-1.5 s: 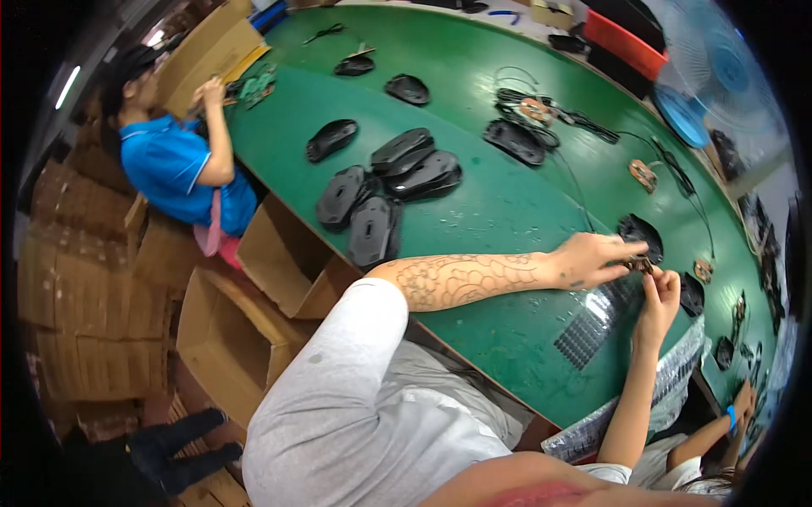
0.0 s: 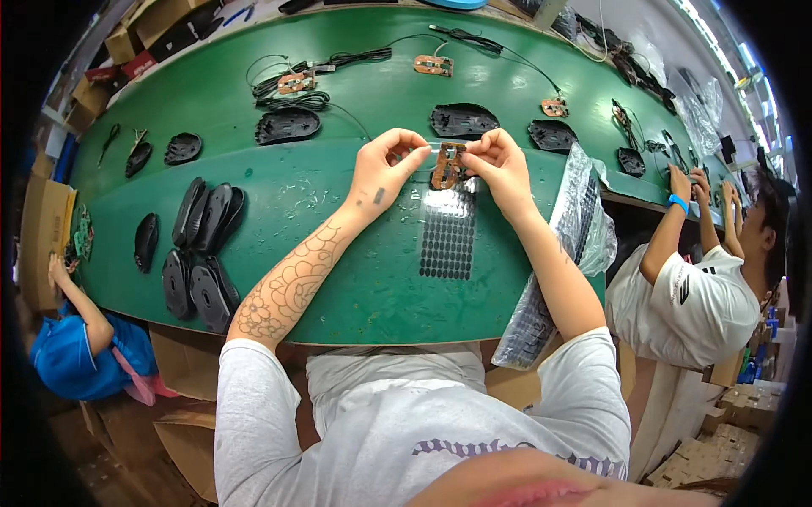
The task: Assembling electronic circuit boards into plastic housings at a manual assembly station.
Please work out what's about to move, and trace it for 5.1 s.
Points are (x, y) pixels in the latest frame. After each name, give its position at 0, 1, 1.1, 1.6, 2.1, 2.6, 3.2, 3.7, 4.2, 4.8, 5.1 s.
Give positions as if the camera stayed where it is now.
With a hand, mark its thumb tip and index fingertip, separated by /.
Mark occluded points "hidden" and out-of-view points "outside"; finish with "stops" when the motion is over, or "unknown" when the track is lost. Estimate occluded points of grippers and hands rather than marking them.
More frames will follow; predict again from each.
orange circuit board with cable: (448, 166) (447, 168) (447, 168) (447, 169) (447, 164) (320, 121) (230, 102) stops
orange and green circuit board with cable: (138, 137) (138, 137) (138, 137) (138, 137) (138, 137) (138, 137) (138, 137) (138, 137) (138, 137) (155, 127) (144, 135)
right hand: (467, 161)/(483, 151) (465, 163)/(478, 154) (465, 163)/(478, 154) (464, 164)/(479, 159) (461, 164)/(473, 154) (463, 147)/(462, 139) (456, 153)/(455, 145) (457, 158)/(457, 151) (459, 186)/(454, 173) (459, 187)/(450, 166) (457, 184)/(450, 160)

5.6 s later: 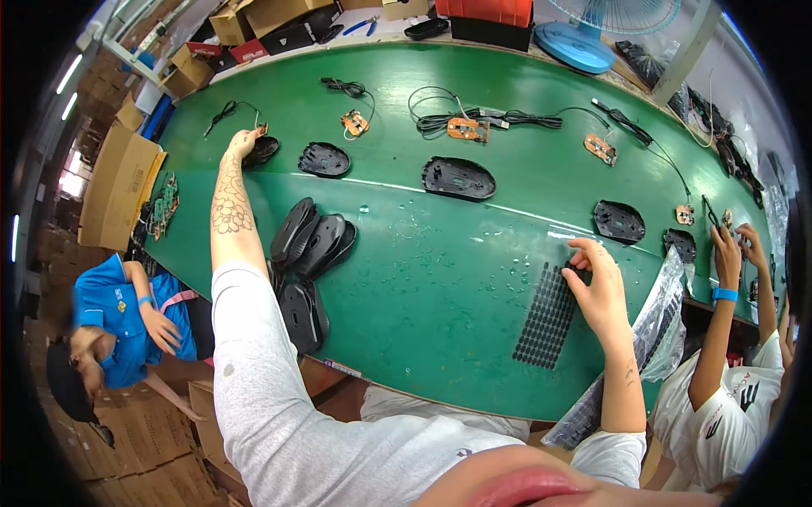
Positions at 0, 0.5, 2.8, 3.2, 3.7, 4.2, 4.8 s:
orange and green circuit board with cable: (260, 131) (269, 117) (540, 254) (542, 255) (543, 258) (585, 217) (580, 222)
left hand: (249, 133)/(244, 141) (275, 120)/(264, 129) (525, 260)/(530, 244) (526, 260)/(533, 241) (525, 263)/(534, 244) (533, 255)/(537, 241) (525, 250)/(526, 241)
right hand: (570, 276)/(570, 249) (568, 273)/(567, 246) (561, 252)/(576, 236) (561, 254)/(575, 242) (563, 251)/(569, 239) (598, 229)/(592, 218) (596, 228)/(590, 219)

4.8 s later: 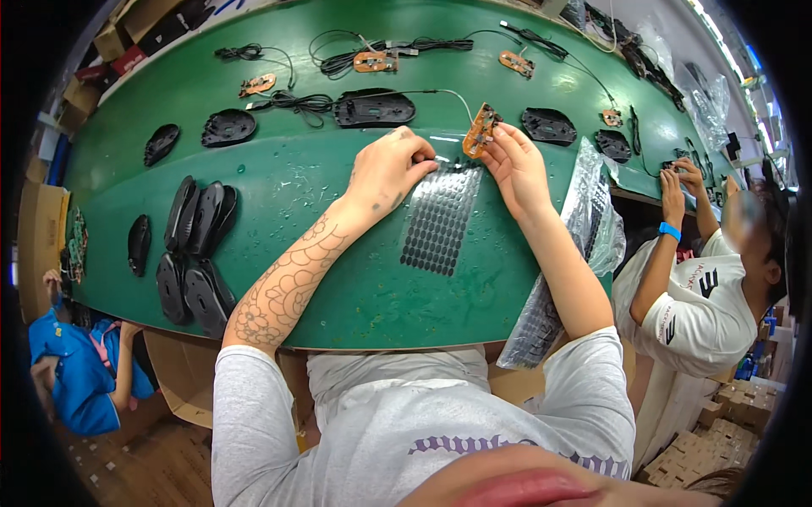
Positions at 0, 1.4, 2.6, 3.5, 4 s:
orange and green circuit board with cable: (480, 131) (452, 157) (452, 159) stops
left hand: (426, 170)/(426, 160) (427, 161)/(427, 149) (424, 158)/(420, 132) (419, 160)/(416, 152) (418, 162)/(413, 153)
right hand: (499, 133)/(491, 127) (469, 153)/(463, 144) (470, 153)/(465, 145) (467, 156)/(464, 147) (464, 158)/(461, 148)

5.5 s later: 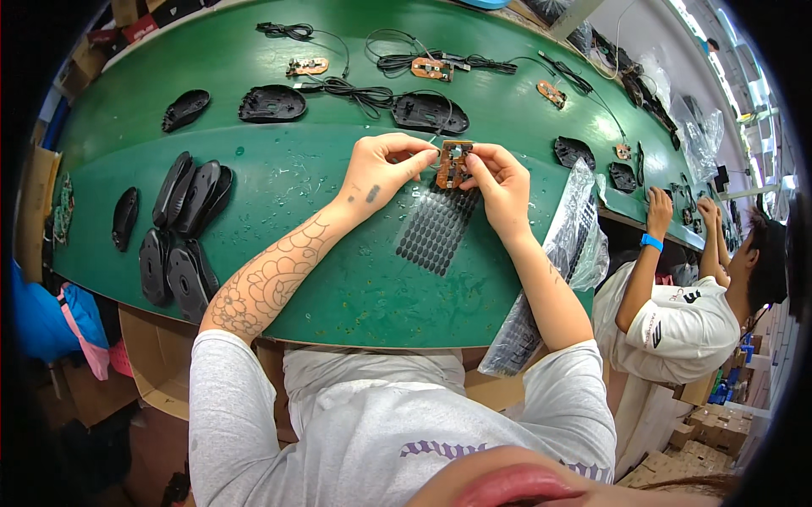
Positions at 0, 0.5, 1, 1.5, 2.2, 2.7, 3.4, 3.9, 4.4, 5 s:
orange and green circuit board with cable: (453, 165) (452, 163) (450, 164) (444, 166) (290, 87) (225, 65) (234, 52) (209, 65) (198, 63) (198, 63)
right hand: (470, 161)/(466, 151) (469, 165)/(465, 155) (465, 165)/(464, 156) (462, 166)/(460, 155) (451, 165)/(444, 152) (447, 162)/(440, 151) (451, 158)/(443, 150) (448, 161)/(439, 154) (451, 141)/(444, 131) (458, 139)/(458, 130)

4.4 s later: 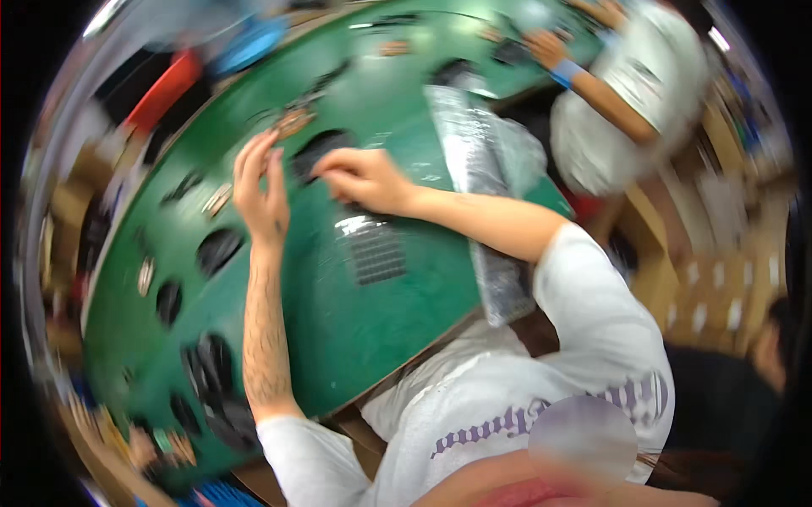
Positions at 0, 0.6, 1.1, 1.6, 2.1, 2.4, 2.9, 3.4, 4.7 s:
left hand: (267, 163)/(266, 141) (304, 179)/(305, 163) (297, 176)/(299, 160) (305, 175)/(309, 156) (285, 241)/(291, 210) (225, 483)/(200, 468) unknown
right hand: (330, 180)/(319, 178) (330, 177)/(324, 172) (317, 178)/(311, 175) (327, 178)/(322, 170) (342, 180)/(331, 173) (334, 182)/(321, 177) (347, 179)/(335, 175) (340, 170)/(329, 167) (329, 179)/(319, 176)

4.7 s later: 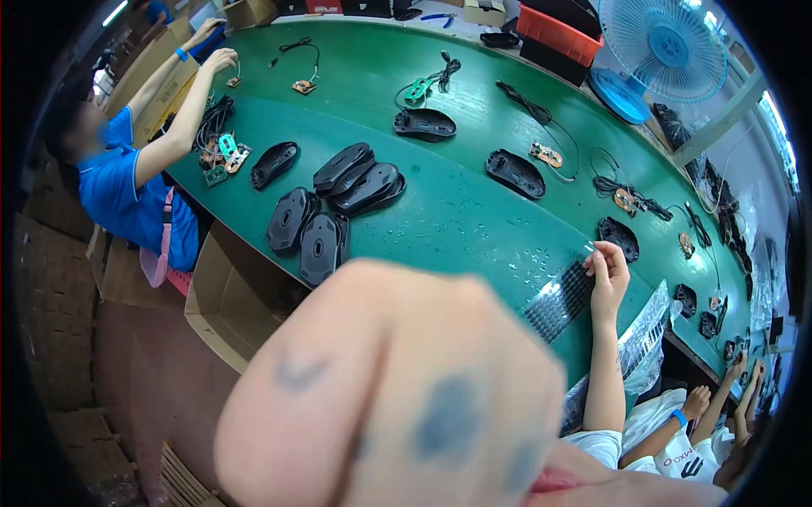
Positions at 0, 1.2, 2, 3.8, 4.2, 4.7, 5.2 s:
orange circuit board with cable: (303, 86) (303, 86) hidden (329, 73) (378, 47) (515, 87) (574, 220)
black plastic mouse housing: (343, 167) (328, 149) (315, 91) (458, 137) stops
left hand: (442, 462)/(395, 492) (337, 157)/(331, 129) (309, 98)/(295, 95) (333, 75)/(322, 75) (372, 50)/(364, 56) (486, 75)/(496, 73) (556, 222)/(554, 212)
right hand: (598, 254)/(596, 244) (583, 249)/(580, 240) (579, 253)/(577, 245) unknown

